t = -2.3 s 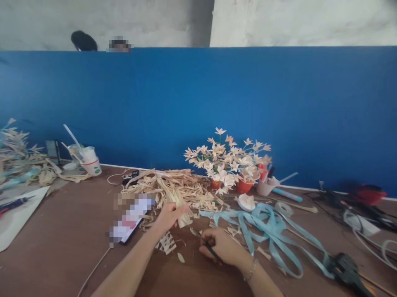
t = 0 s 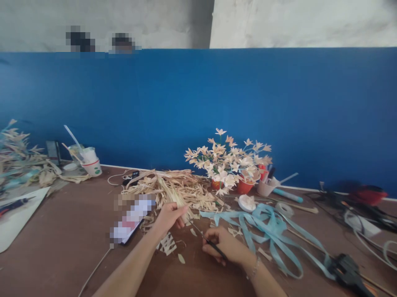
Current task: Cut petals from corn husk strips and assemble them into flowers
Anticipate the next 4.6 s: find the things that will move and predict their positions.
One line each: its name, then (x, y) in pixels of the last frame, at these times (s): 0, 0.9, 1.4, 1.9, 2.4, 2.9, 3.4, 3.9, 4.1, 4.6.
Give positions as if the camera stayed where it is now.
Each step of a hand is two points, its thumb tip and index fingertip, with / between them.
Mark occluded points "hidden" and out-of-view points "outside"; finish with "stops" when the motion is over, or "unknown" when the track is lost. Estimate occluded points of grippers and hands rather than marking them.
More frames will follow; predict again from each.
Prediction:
right hand: (204, 248)/(206, 249) (204, 250)/(205, 251) (204, 249)/(206, 251) (202, 245)/(205, 247) (202, 245)/(203, 246) (201, 245)/(204, 246) (200, 243)/(203, 245) (198, 242)/(201, 243) stops

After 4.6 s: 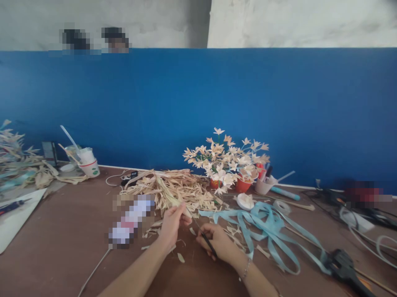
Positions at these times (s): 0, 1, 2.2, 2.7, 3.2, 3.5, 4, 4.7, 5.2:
black-handled scissors: (202, 234) (212, 221) (207, 230) (207, 236) (207, 236) (207, 236) (207, 237) (207, 237) (209, 228)
short corn husk piece: hidden (194, 218) (184, 206) (182, 205) (184, 207) (185, 208) (185, 208) (184, 207) (177, 203)
right hand: (196, 240)/(199, 240) (200, 227)/(204, 220) (199, 238)/(200, 237) (202, 245)/(201, 246) (203, 246)/(201, 248) (203, 246)/(202, 249) (203, 246)/(203, 250) (204, 246)/(204, 249) (202, 234)/(202, 233)

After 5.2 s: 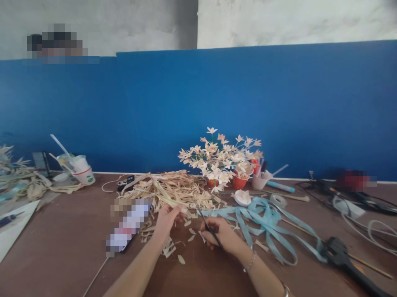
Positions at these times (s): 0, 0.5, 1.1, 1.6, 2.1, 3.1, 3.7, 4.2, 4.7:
black-handled scissors: (208, 227) (210, 224) (210, 222) (211, 216) (210, 214) (214, 204) stops
small corn husk petal: hidden hidden hidden hidden hidden (197, 221) (198, 222) (198, 221) (204, 215)
left hand: (183, 205)/(181, 208) (182, 204)/(181, 212) (173, 207)/(170, 190) (190, 231)/(194, 233) (183, 221)/(189, 217) (194, 224)/(197, 226) (195, 226)/(197, 228) (195, 225)/(196, 231) (192, 219)/(194, 224)
right hand: (202, 234)/(202, 233) (201, 229)/(203, 220) (209, 224)/(213, 227) (211, 226)/(214, 218) (208, 227)/(213, 228) (202, 224)/(201, 226) (202, 225)/(201, 229) (203, 225)/(203, 229) (209, 218)/(206, 217)

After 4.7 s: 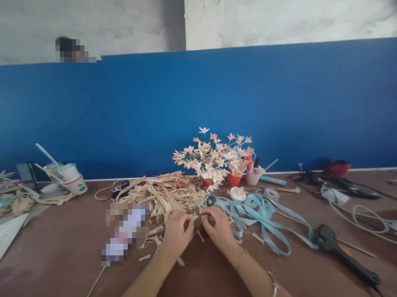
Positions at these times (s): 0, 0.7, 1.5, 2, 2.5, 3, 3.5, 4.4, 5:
small corn husk petal: (201, 214) (197, 220) hidden hidden hidden (197, 220) stops
right hand: (206, 217)/(203, 216) (200, 224)/(201, 229) (204, 221)/(200, 223) (202, 227)/(199, 228) (200, 220)/(198, 224) (200, 221)/(199, 224) (200, 223)/(201, 228) (200, 223)/(200, 226) (201, 222)/(198, 227)

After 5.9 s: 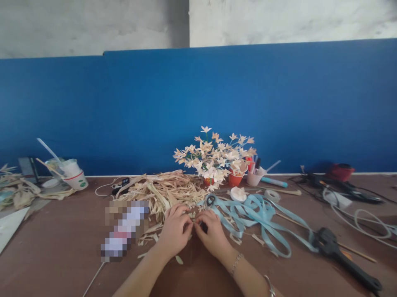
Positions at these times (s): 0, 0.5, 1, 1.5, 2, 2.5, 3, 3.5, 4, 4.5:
left hand: (189, 224)/(192, 227) (188, 221)/(191, 225) (192, 222)/(193, 222) (190, 222)/(192, 225) (180, 211)/(181, 215) (182, 213)/(184, 216) (189, 220)/(193, 223) (190, 221)/(194, 224) stops
right hand: (198, 224)/(196, 227) (206, 219)/(204, 220) (199, 222)/(198, 225) (199, 223)/(199, 228) (201, 223)/(196, 221) (194, 237)/(191, 237) (199, 221)/(196, 217) (199, 220)/(198, 224) (198, 222)/(197, 226) (202, 216)/(200, 220)

